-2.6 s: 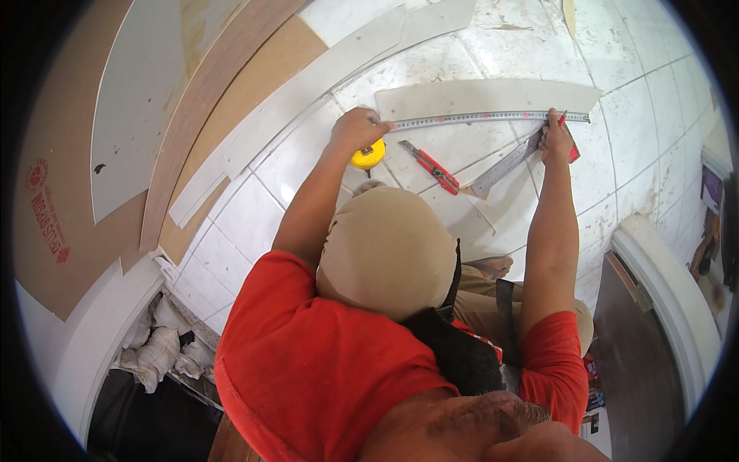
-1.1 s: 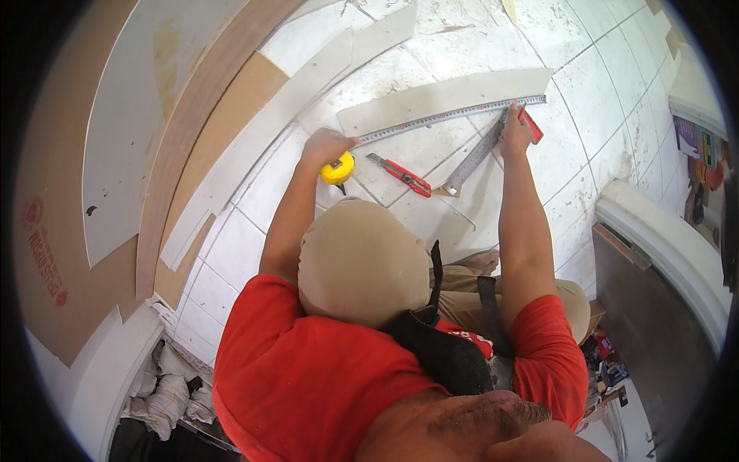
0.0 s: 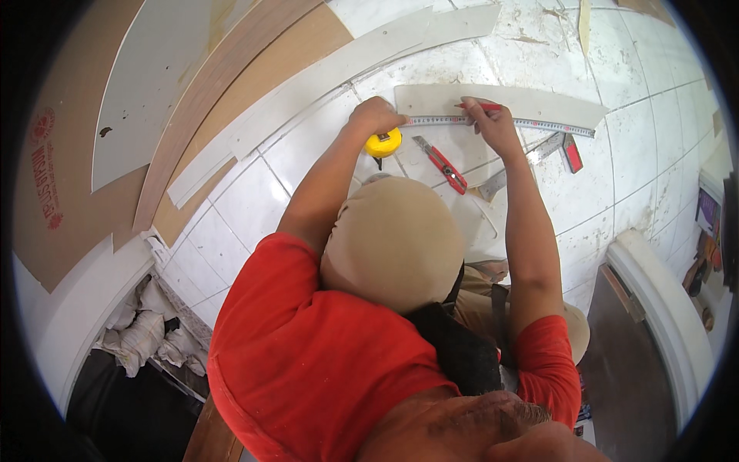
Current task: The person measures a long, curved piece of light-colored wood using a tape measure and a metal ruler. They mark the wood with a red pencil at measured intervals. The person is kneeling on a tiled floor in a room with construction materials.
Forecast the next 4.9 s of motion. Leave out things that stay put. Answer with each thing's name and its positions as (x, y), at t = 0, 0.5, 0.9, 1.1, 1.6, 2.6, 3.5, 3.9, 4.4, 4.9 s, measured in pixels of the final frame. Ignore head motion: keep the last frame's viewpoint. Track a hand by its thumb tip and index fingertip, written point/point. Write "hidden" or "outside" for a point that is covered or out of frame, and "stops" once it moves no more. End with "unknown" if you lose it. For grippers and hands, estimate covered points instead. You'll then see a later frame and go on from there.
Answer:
yellow tape measure: (382, 141) (383, 137) (383, 137) (382, 137) (382, 138) (352, 150) (336, 137) stops
red pencil: (478, 106) (471, 104) (469, 104) (468, 104) (469, 106) (525, 116) (470, 111) (523, 109) (548, 150) (514, 131)
metal try square with red handle: (543, 150) (543, 150) (543, 150) (543, 150) (543, 150) (543, 150) (543, 150) (543, 150) (538, 152) (530, 111)
left hand: (408, 125)/(388, 125) (406, 120)/(387, 120) (408, 121)/(387, 119) (407, 120)/(388, 120) (408, 121)/(387, 121) (376, 131)/(355, 126) (411, 118)/(402, 89) (414, 116)/(406, 87) (450, 109)/(450, 69) (437, 108)/(437, 63)
right hand: (469, 103)/(465, 102) (456, 107)/(456, 108) (454, 108)/(456, 108) (454, 107)/(455, 108) (455, 107)/(458, 108) (526, 106)/(512, 111) (457, 114)/(456, 110) (513, 102)/(501, 108) (537, 141)/(551, 156) (505, 129)/(523, 117)

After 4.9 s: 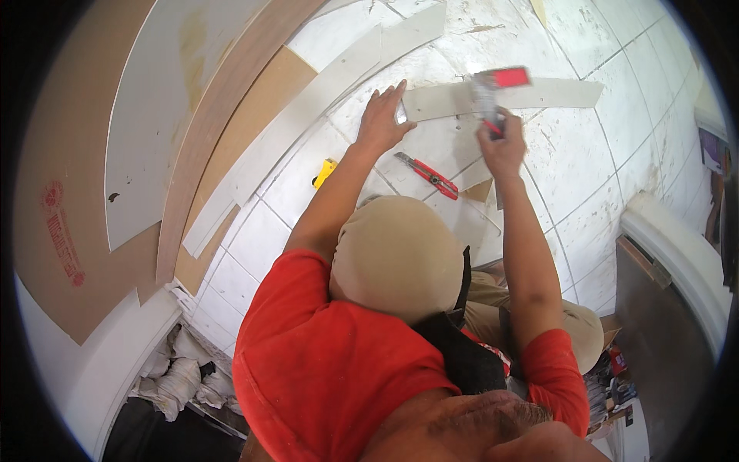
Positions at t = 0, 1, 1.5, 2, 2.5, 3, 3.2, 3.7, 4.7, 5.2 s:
red pencil: (493, 128) (432, 116) (471, 132) (462, 137) (458, 140) (460, 139) (460, 137) (454, 136) (454, 137) (470, 127)
metal try square with red handle: (488, 104) (434, 102) (442, 105) (443, 109) (441, 109) (441, 108) (441, 107) (436, 105) (435, 105) (449, 83)
left hand: (414, 124)/(403, 80) (421, 126)/(409, 81) (420, 124)/(411, 88) (421, 131)/(411, 92) (420, 130)/(412, 92) (420, 127)/(414, 96) (417, 128)/(415, 99) (417, 128)/(404, 78) (418, 127)/(413, 92) (423, 129)/(386, 73)
right hand: (484, 128)/(499, 111) (435, 124)/(439, 101) (460, 137)/(474, 126) (460, 142)/(467, 125) (456, 143)/(461, 126) (458, 143)/(466, 125) (458, 142)/(466, 125) (455, 141)/(461, 123) (452, 142)/(462, 123) (463, 132)/(467, 114)

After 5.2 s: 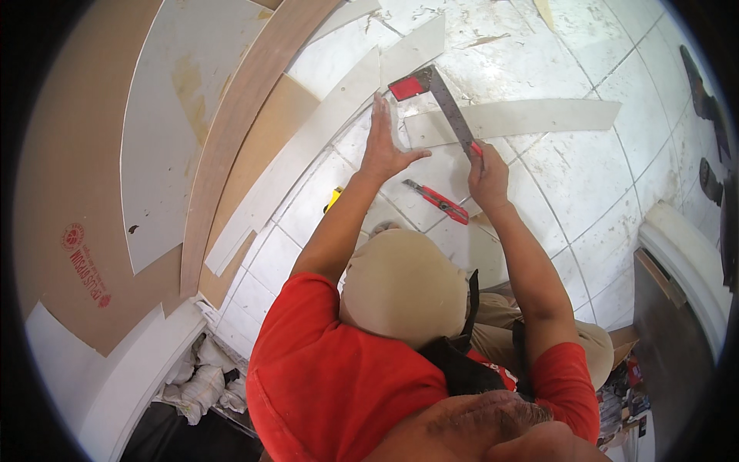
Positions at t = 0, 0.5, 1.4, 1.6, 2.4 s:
red pencil: (477, 149) (464, 167) (583, 150) (620, 157) (536, 110)
metal try square with red handle: (449, 110) (429, 128) (600, 124) (644, 142) (516, 32)
light-colored wood strip: (514, 118) (514, 118) (526, 140) (553, 113) (308, 177)
left hand: (429, 154)/(387, 98) (406, 132)/(387, 102) (462, 164)/(455, 150) (465, 175)/(460, 166) (351, 140)/(341, 125)
right hand: (471, 154)/(473, 136) (452, 167)/(458, 154) (571, 123)/(568, 126) (608, 120)/(603, 131) (510, 91)/(523, 80)

